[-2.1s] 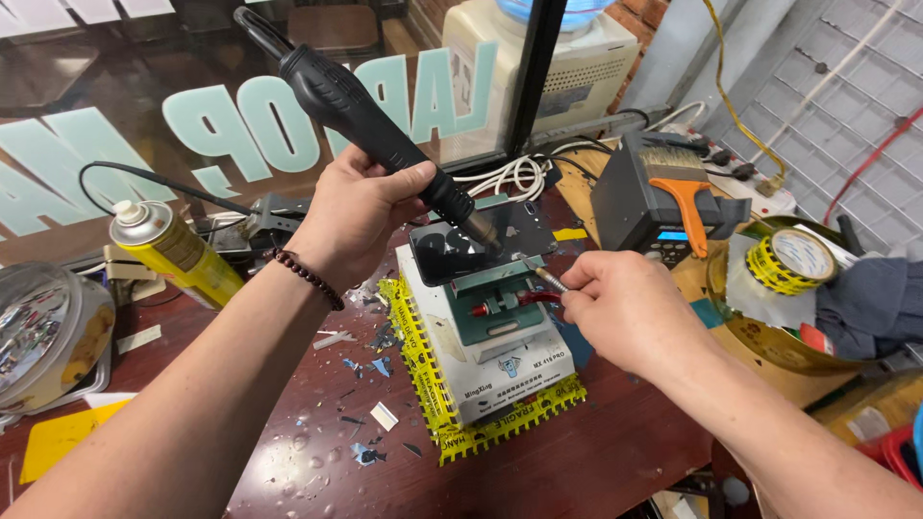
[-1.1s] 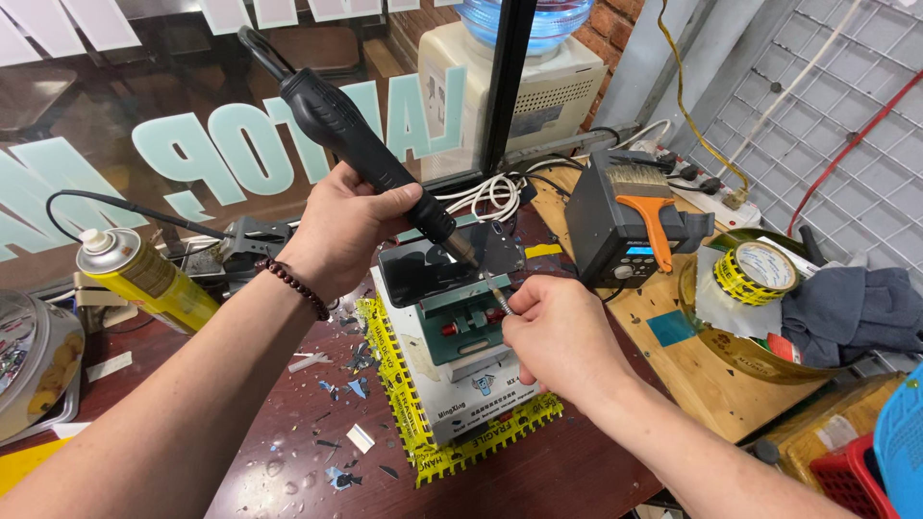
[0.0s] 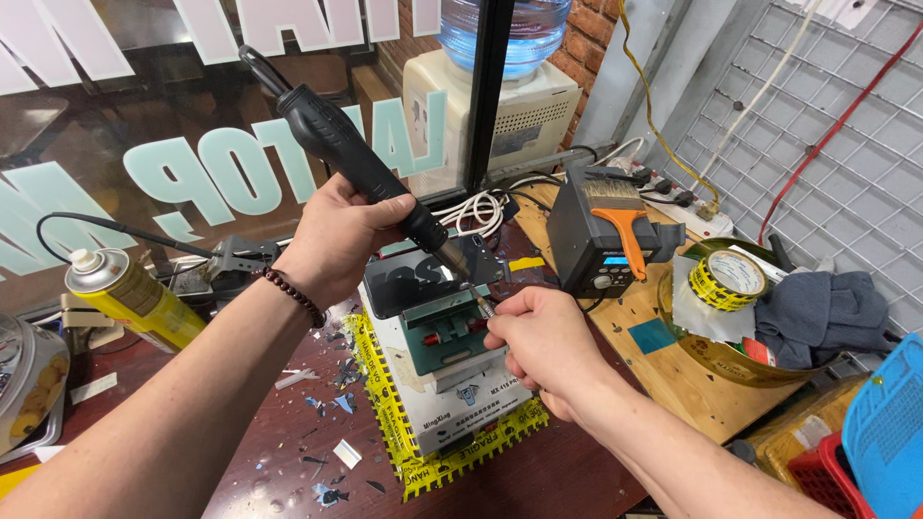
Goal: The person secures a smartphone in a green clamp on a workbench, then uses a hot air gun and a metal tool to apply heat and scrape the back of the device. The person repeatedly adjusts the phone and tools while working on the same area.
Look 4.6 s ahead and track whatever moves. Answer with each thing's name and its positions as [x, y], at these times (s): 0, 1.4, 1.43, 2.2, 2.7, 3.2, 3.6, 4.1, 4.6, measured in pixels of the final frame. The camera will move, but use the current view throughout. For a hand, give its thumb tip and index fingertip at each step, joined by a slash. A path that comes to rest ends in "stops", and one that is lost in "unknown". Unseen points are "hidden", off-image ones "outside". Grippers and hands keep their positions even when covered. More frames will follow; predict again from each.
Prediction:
black hot air gun: [362, 169] [311, 195] [310, 195] [319, 191] [339, 178] [321, 166] [321, 176] [347, 183] [346, 179]
thin metal scraping tool: [487, 311] [504, 305] [504, 303] [490, 312] [494, 310] [510, 307] [491, 314] [485, 318] [475, 319]
left hand: [406, 200]/[394, 189] [352, 217]/[344, 207] [352, 217]/[345, 207] [369, 221]/[357, 207] [387, 212]/[373, 200] [367, 194]/[354, 183] [368, 200]/[355, 190] [390, 212]/[379, 200] [390, 210]/[379, 201]
right hand: [493, 324]/[495, 322] [522, 315]/[518, 308] [522, 313]/[519, 307] [505, 322]/[505, 317] [500, 322]/[502, 319] [507, 308]/[505, 309] [496, 335]/[496, 330] [489, 331]/[496, 330] [472, 335]/[480, 332]

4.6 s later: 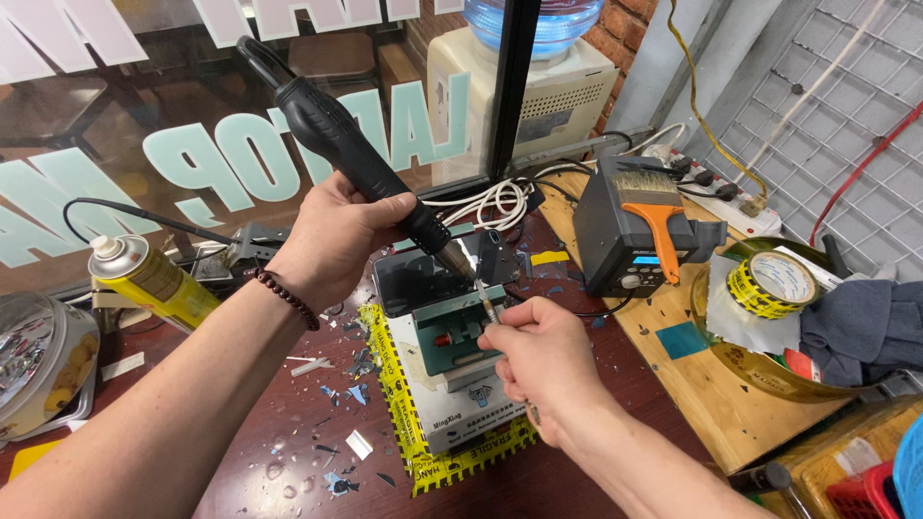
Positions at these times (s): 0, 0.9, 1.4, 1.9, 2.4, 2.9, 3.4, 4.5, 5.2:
black hot air gun: [363, 167] [366, 163] [356, 169] [326, 178] [291, 197] [309, 200] [300, 204] [312, 215] [285, 214]
thin metal scraping tool: [492, 314] [500, 307] [525, 323] [533, 304] [504, 285] [497, 291] [505, 282] [494, 289] [498, 287]
left hand: [407, 200]/[397, 190] [410, 197]/[394, 178] [397, 196]/[384, 180] [367, 206]/[356, 186] [346, 217]/[318, 206] [365, 229]/[337, 207] [355, 226]/[324, 204] [368, 236]/[340, 218] [347, 233]/[315, 213]
right hand: [488, 331]/[497, 327] [508, 320]/[511, 323] [520, 310]/[524, 318] [549, 322]/[539, 309] [528, 295]/[514, 281] [516, 297]/[506, 290] [523, 291]/[511, 283] [512, 293]/[497, 286] [520, 291]/[505, 283]

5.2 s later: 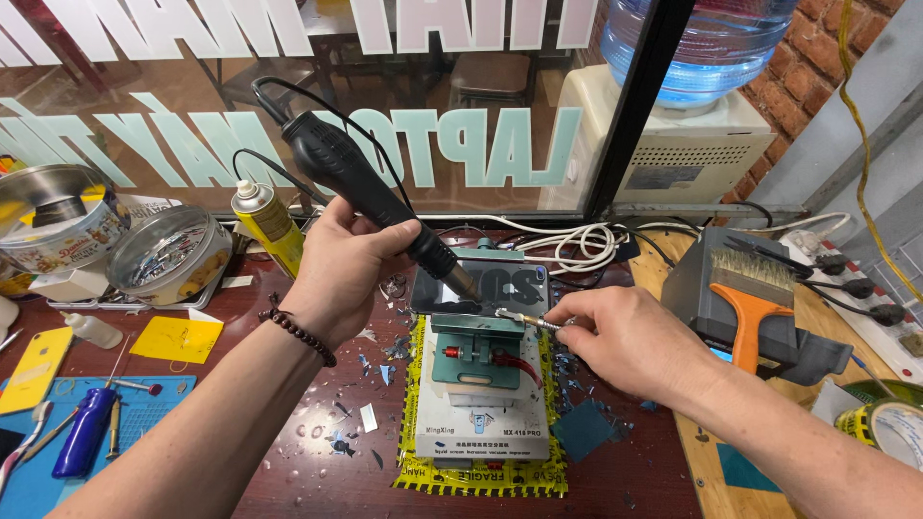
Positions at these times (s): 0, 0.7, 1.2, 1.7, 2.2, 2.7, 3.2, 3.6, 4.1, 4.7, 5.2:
black hot air gun: [369, 196] [385, 200] [382, 197] [388, 193] [381, 188] [387, 194] [385, 195] [387, 193] [364, 198] stops
thin metal scraping tool: [542, 323] [530, 324] [539, 324] [546, 324] [559, 322] [542, 338] [536, 341] [545, 340] [553, 338] [550, 316] [542, 318]
left hand: [413, 227]/[394, 202] [425, 234]/[407, 208] [423, 229]/[403, 200] [433, 227]/[413, 196] [427, 223]/[407, 194] [434, 231]/[410, 200] [430, 232]/[408, 202] [429, 227]/[409, 198] [405, 227]/[385, 204] [410, 232]/[389, 207] [412, 234]/[391, 208]
right hand: [562, 335]/[554, 321] [547, 332]/[543, 324] [556, 335]/[547, 333] [562, 330]/[585, 338] [571, 337]/[569, 342] [553, 352]/[552, 345] [549, 359]/[549, 351] [566, 359]/[561, 351] [576, 353]/[562, 336] [566, 322]/[564, 310] [568, 314]/[563, 316]

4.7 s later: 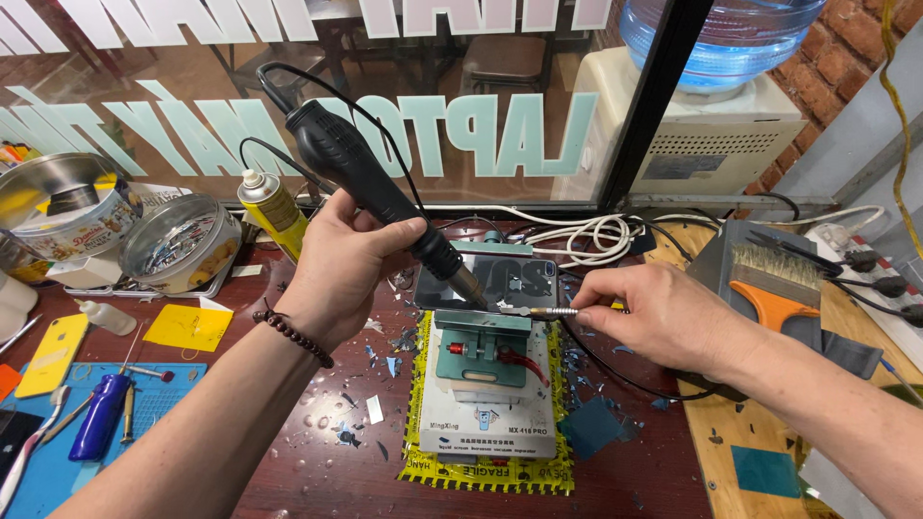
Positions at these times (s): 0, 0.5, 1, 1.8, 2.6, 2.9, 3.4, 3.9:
black hot air gun: [374, 190] [376, 191] [365, 192] [373, 193] [349, 185] [292, 193] [364, 189] [401, 182]
thin metal scraping tool: [560, 311] [552, 313] [552, 315] [545, 320] [551, 312] [557, 316] [543, 325] [541, 330]
left hand: [416, 224]/[396, 198] [419, 226]/[398, 200] [409, 226]/[387, 196] [420, 229]/[398, 198] [395, 220]/[374, 192] [342, 221]/[321, 198] [408, 221]/[388, 197] [446, 221]/[412, 174]
right hand: [576, 318]/[574, 305] [578, 309]/[574, 311] [567, 322]/[569, 311] [556, 325]/[562, 321] [571, 317]/[570, 328] [573, 330]/[578, 317] [553, 336]/[558, 327] [552, 342]/[559, 337]

